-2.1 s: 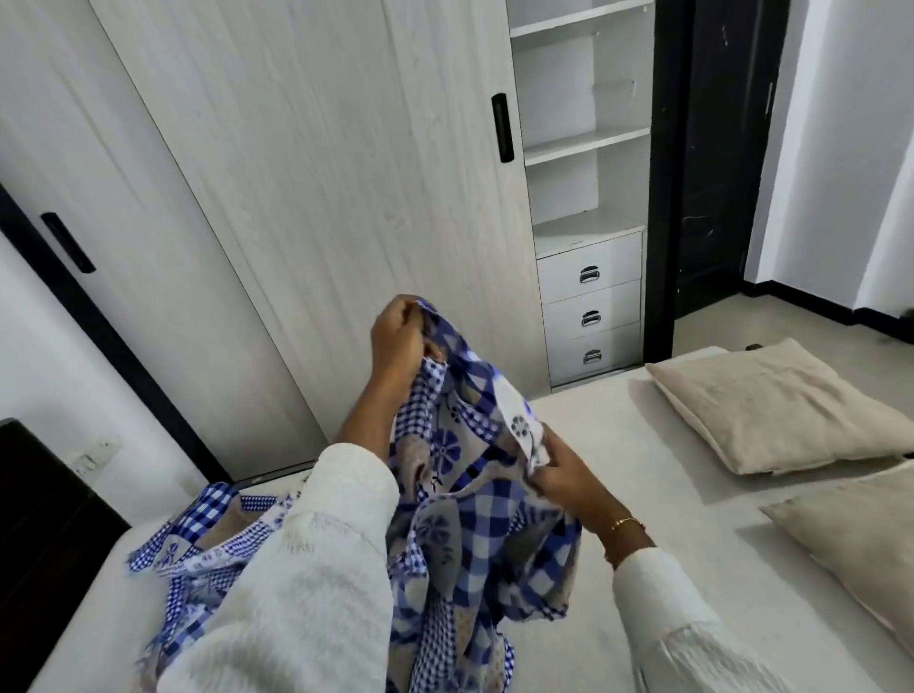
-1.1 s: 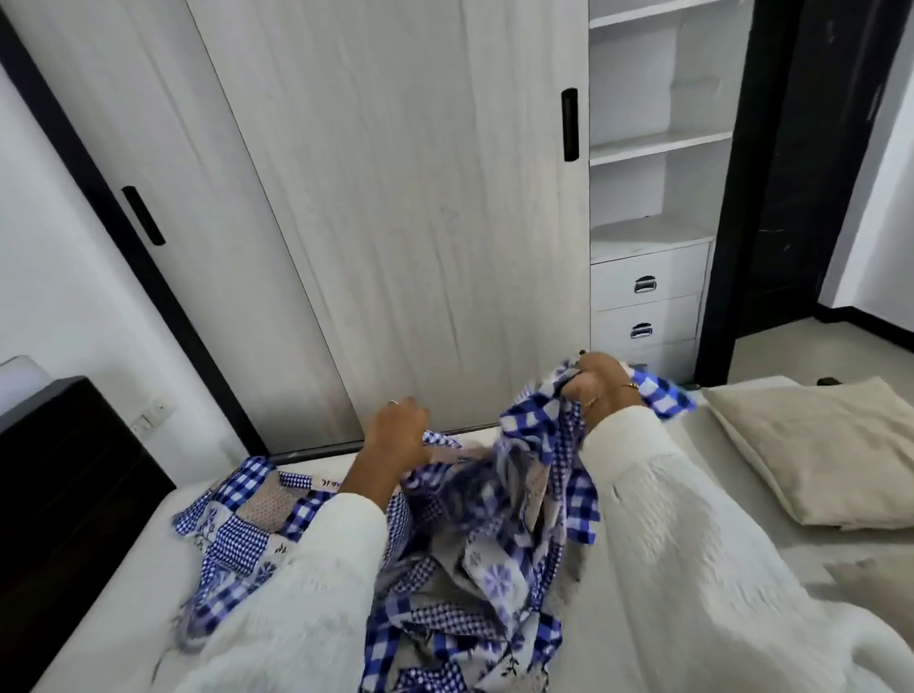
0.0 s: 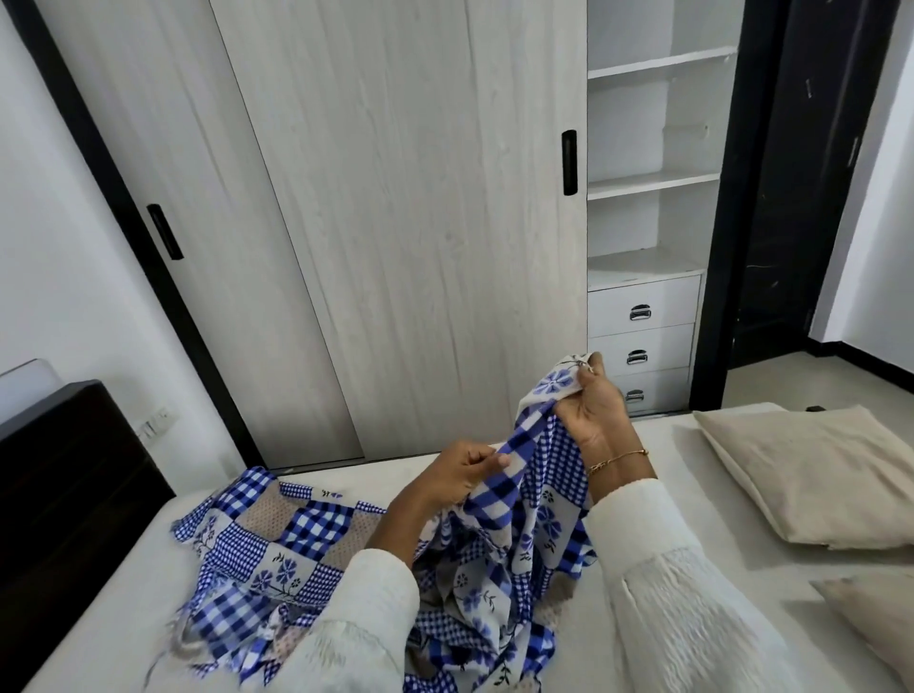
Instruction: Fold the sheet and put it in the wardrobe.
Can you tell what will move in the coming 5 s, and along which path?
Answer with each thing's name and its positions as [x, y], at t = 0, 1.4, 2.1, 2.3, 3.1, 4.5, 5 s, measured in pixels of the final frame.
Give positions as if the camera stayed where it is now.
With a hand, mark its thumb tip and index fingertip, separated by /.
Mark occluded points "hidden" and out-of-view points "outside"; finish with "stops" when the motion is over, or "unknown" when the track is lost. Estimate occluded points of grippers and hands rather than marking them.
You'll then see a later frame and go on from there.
blue checkered patchwork sheet: [457, 572] [451, 574] [462, 595] [472, 593] [469, 593] [491, 532] [476, 528]
left hand: [513, 459]/[497, 482] [469, 431]/[459, 405] [480, 436]/[485, 448] [484, 431]/[497, 451] [493, 444]/[513, 441] [483, 426]/[493, 420] [471, 487]/[459, 527]
right hand: [574, 371]/[587, 351] [499, 456]/[489, 457] [509, 455]/[504, 454] [502, 459]/[499, 460] [494, 448]/[499, 447] [500, 309]/[491, 310] [534, 262]/[521, 264]

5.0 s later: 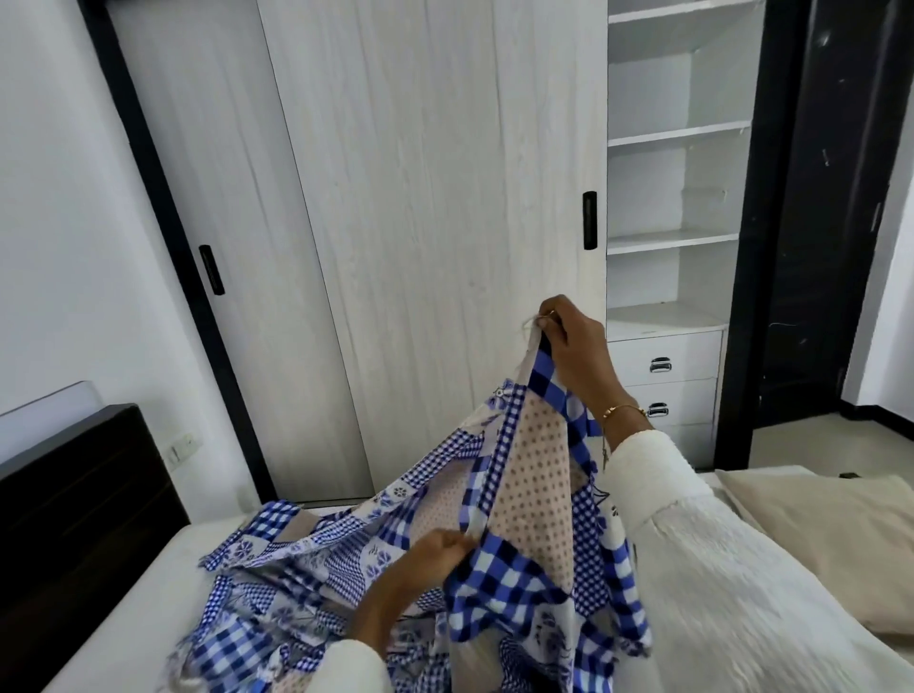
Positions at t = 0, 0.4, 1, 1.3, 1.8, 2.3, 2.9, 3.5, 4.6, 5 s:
blue checkered patchwork sheet: [486, 572] [486, 562] [481, 589] [483, 588] [521, 571] [528, 591] [497, 492] [465, 545] [485, 587] [475, 578]
left hand: [483, 530]/[469, 570] [390, 419]/[396, 449] [406, 547]/[391, 554] [420, 514]/[419, 504] [451, 491]/[451, 489] [435, 560]/[424, 554] [377, 343]/[370, 351] [440, 370]/[446, 368] [446, 542]/[427, 546] [384, 475]/[392, 482]
right hand: [551, 316]/[539, 317] [564, 312]/[551, 313] [589, 300]/[579, 300] [584, 303]/[575, 301] [641, 305]/[633, 304] [684, 307]/[675, 309] [739, 292]/[731, 288] [471, 364]/[470, 362] [516, 382]/[509, 387] [550, 369]/[546, 375]

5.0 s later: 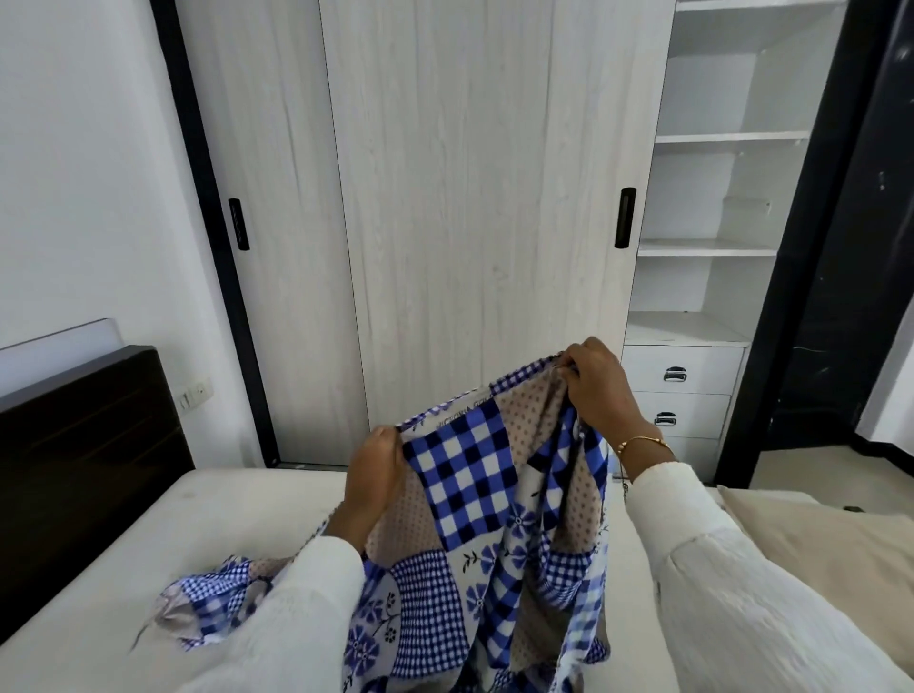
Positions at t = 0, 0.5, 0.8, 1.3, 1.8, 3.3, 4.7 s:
blue checkered patchwork sheet: [471, 557] [481, 575] [491, 586] [518, 571] [522, 575] [550, 570] [480, 423]
left hand: [392, 445]/[399, 454] [448, 489]/[436, 505] [479, 501]/[480, 508] [506, 473]/[502, 498] [545, 445]/[548, 471] [526, 484]/[530, 493] [397, 339]/[399, 350]
right hand: [572, 363]/[567, 367] [580, 368]/[571, 373] [588, 379]/[579, 381] [621, 399]/[611, 394] [608, 405]/[601, 405] [637, 417]/[630, 417] [596, 190]/[571, 189]

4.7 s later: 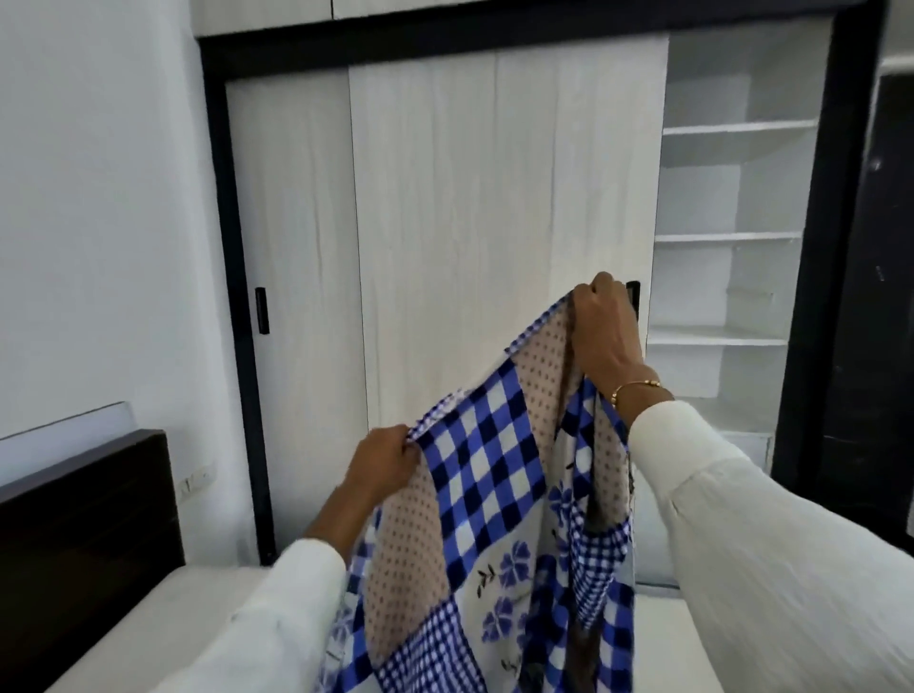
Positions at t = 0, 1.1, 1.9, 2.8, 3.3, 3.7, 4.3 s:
blue checkered patchwork sheet: [493, 543] [471, 392] [413, 466] [462, 522] [431, 542] [414, 550] [410, 572]
left hand: [408, 444]/[409, 455] [313, 182]/[325, 203] [242, 359]/[236, 364] [489, 312]/[497, 325] [459, 313]/[456, 334] [473, 312]/[469, 332] [439, 324]/[440, 343]
right hand: [604, 307]/[580, 304] [603, 143]/[593, 139] [488, 264]/[483, 269] [485, 310]/[487, 307] [475, 402]/[473, 401] [467, 460]/[475, 450] [443, 570]/[436, 597]

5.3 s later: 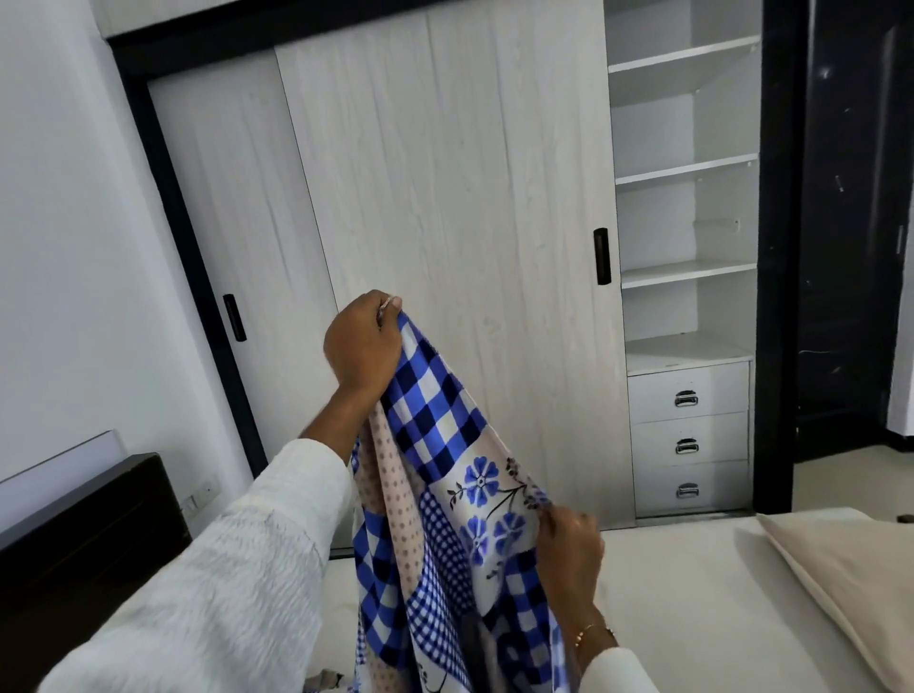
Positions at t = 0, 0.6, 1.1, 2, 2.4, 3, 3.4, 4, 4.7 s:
blue checkered patchwork sheet: [443, 543] [454, 546] [479, 535] [493, 570] outside [532, 688] [501, 656] [499, 661] [512, 660]
left hand: [385, 293]/[392, 311] [324, 318]/[341, 322] [396, 345]/[387, 360] [439, 421]/[441, 438] [532, 531]/[555, 519] [552, 495]/[548, 503] [505, 423]/[506, 430] [490, 408]/[491, 418] [482, 416]/[484, 423]
right hand: [553, 523]/[545, 526] [555, 481]/[554, 466] [563, 393]/[550, 384] [543, 468]/[522, 447] [554, 538]/[550, 509] [582, 563]/[578, 554] [562, 589]/[570, 580] outside/[582, 679] [650, 680]/[640, 660]

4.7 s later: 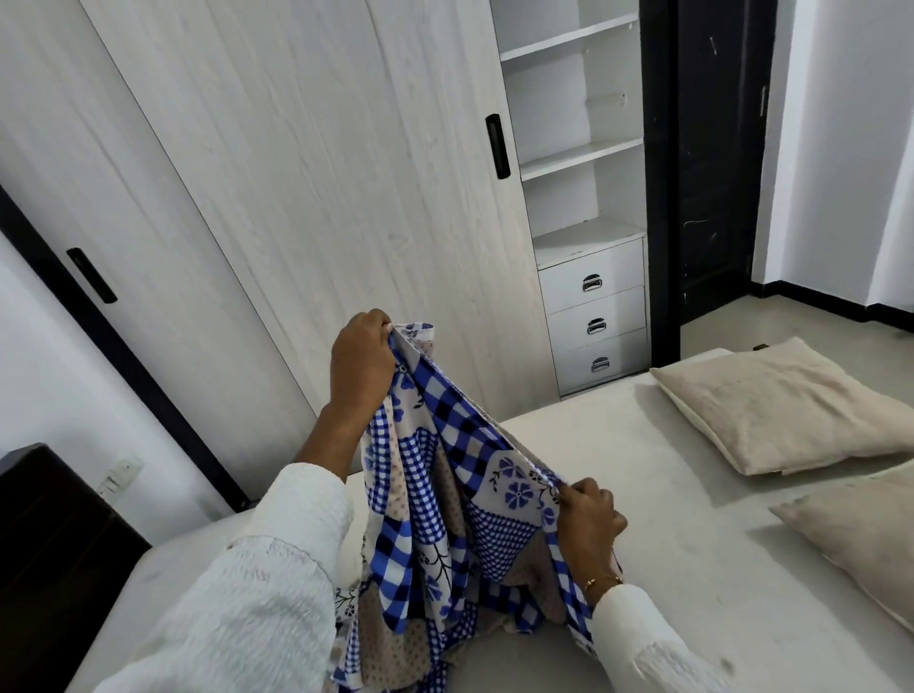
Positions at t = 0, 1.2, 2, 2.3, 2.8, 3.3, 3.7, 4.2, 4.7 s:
blue checkered patchwork sheet: [443, 529] [439, 552] [457, 508] [461, 555] [479, 574] [506, 578] [497, 549] [478, 529] [466, 537]
left hand: [376, 320]/[381, 328] [318, 372]/[329, 371] [367, 372]/[361, 364] [440, 434]/[457, 434] [510, 461]/[515, 479] [532, 474]/[530, 481] [509, 402]/[507, 422] [477, 361]/[484, 380] [448, 362]/[458, 370]
right hand: [563, 512]/[555, 500] [542, 505]/[551, 509] [556, 421]/[544, 428] [529, 456]/[521, 471] [526, 471]/[515, 479] [539, 491]/[540, 470] [535, 499]/[539, 476] [529, 493]/[540, 457] [470, 531]/[467, 524]

